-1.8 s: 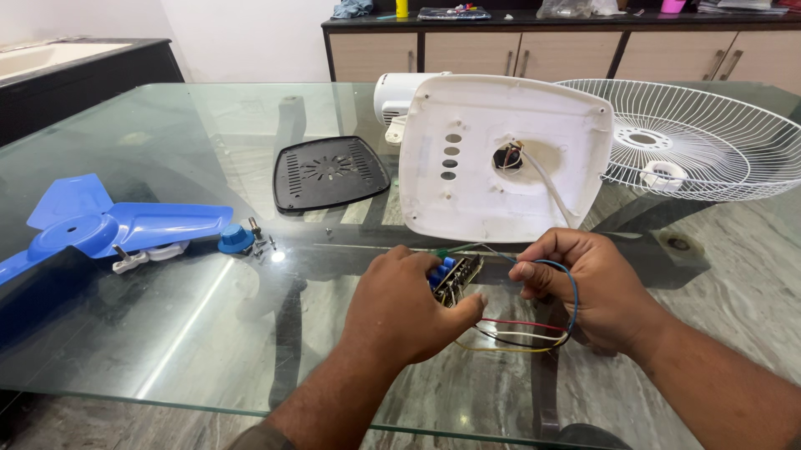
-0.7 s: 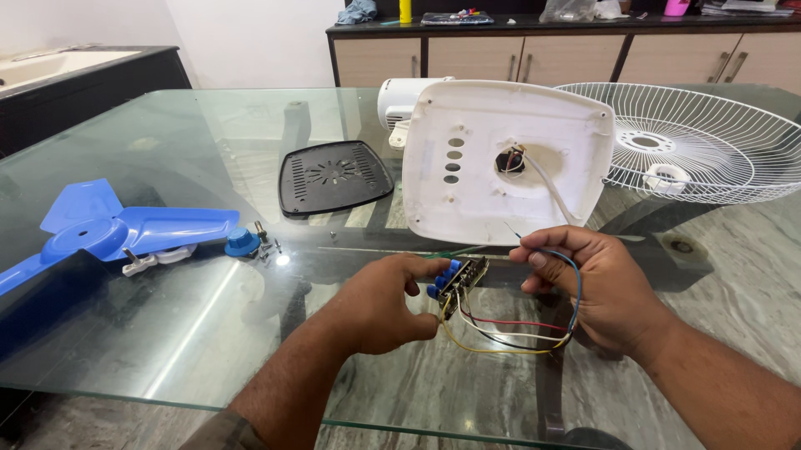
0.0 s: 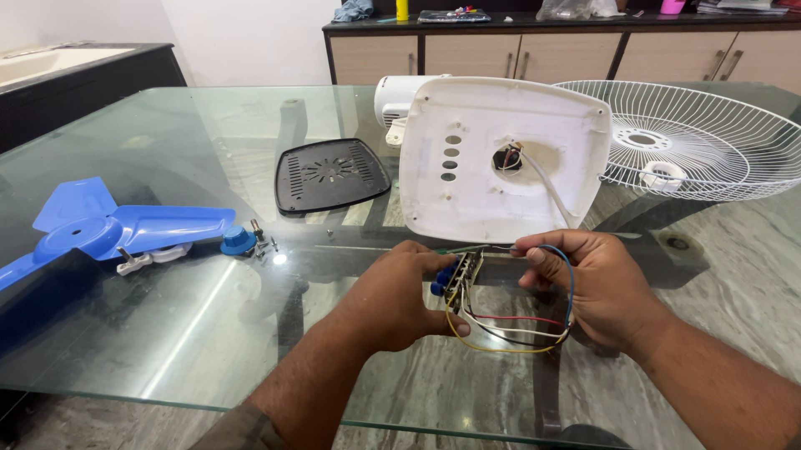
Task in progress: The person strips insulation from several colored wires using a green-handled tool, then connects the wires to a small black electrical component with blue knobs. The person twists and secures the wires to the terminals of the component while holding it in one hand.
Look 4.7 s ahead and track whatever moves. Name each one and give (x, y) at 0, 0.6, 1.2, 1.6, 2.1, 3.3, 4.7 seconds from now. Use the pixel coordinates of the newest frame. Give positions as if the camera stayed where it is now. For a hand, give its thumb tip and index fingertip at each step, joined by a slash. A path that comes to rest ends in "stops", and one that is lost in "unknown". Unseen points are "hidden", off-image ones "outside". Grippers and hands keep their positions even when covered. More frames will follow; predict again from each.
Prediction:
black switch with blue knobs: (453, 280) (483, 247) (486, 245) (487, 248) (488, 250) (488, 252) (493, 256)
blue wire: (571, 270) (588, 253) (584, 240) (574, 231) (569, 236) (565, 241) (560, 267)
red wire: (523, 318) (537, 297) (542, 295) (546, 289) (545, 294) (543, 296) (540, 315)
left hand: (465, 342)/(453, 263) (500, 279)/(461, 225) (494, 282)/(487, 227) (494, 287)/(486, 230) (496, 289)/(488, 232) (495, 291)/(485, 228) (500, 307)/(497, 247)
right hand: (533, 255)/(517, 251) (553, 237)/(533, 236) (550, 224)/(527, 230) (540, 215)/(521, 222) (535, 219)/(516, 225) (529, 224)/(513, 234) (520, 256)/(507, 248)

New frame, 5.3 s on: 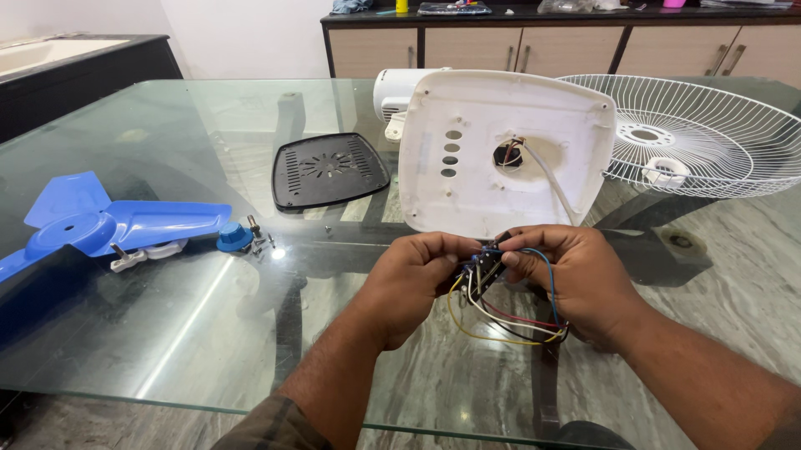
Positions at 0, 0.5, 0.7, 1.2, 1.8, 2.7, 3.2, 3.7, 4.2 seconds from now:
black switch with blue knobs: (484, 265) (477, 270) (474, 271) (478, 278) (468, 280) (473, 279) (474, 274) (477, 271) (472, 268)
blue wire: (549, 267) (547, 271) (546, 273) (541, 278) (537, 282) (538, 284) (537, 285) (539, 282) (532, 279)
left hand: (461, 260)/(482, 254) (464, 241)/(474, 254) (467, 241)/(475, 251) (474, 262)/(470, 267) (462, 259)/(451, 274) (468, 258)/(460, 267) (470, 270)/(460, 275) (471, 281)/(465, 275) (444, 250)/(439, 239)
right hand: (508, 259)/(499, 254) (502, 262)/(494, 257) (498, 263)/(491, 258) (494, 274)/(493, 272) (488, 281)/(491, 276) (490, 282)/(494, 277) (489, 281)/(492, 276) (491, 280)/(496, 276) (501, 261)/(494, 241)

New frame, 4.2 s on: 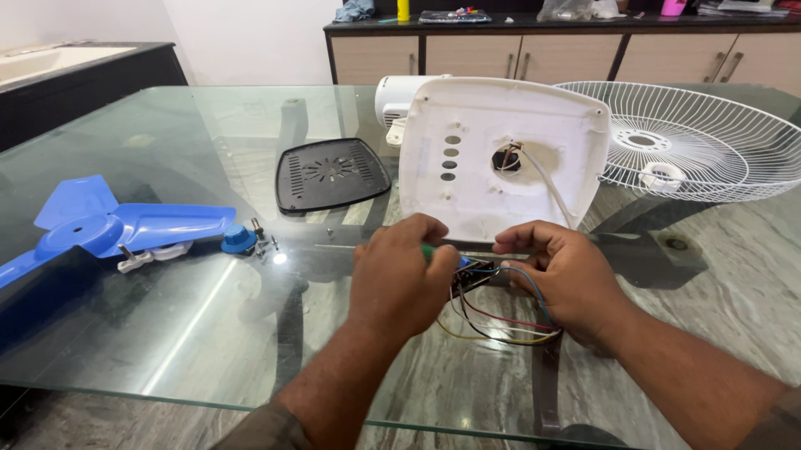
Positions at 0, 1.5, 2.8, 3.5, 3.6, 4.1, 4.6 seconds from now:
black switch with blue knobs: (473, 273) (456, 267) (441, 273) (439, 249) (446, 239) (462, 243) (463, 237)
blue wire: (533, 284) (532, 273) (532, 273) (526, 272) (525, 265) (537, 266) (529, 256)
red wire: (509, 320) (567, 279) (567, 262) (568, 276) (571, 274) (584, 275) (566, 271)
left hand: (445, 255)/(441, 244) (454, 289)/(436, 263) (457, 333)/(437, 268) (448, 277)/(439, 231) (454, 266)/(444, 219) (447, 235)/(473, 226) (446, 229)/(468, 221)
right hand: (503, 265)/(495, 245) (542, 254)/(534, 239) (557, 215)/(544, 199) (544, 233)/(525, 229) (547, 230)/(529, 230) (542, 221)/(530, 229) (507, 217)/(494, 234)

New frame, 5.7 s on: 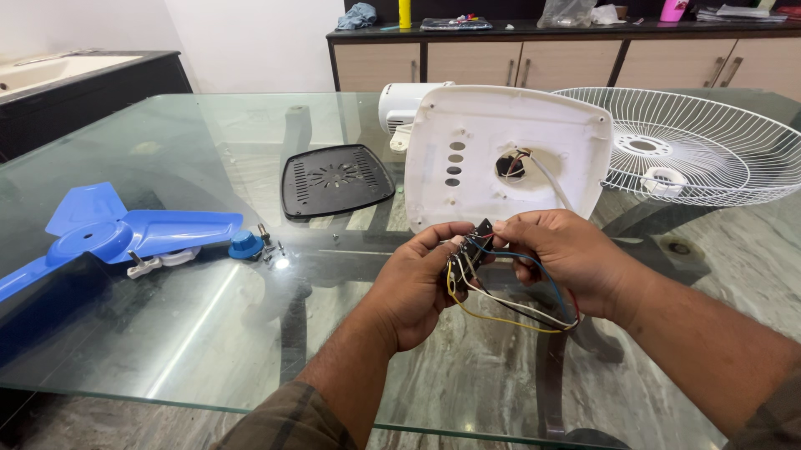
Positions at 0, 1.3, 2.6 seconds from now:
red wire: (561, 285) (557, 287) (560, 302)
right hand: (501, 226)/(497, 249) (488, 231)/(493, 252) (488, 240)/(488, 244)

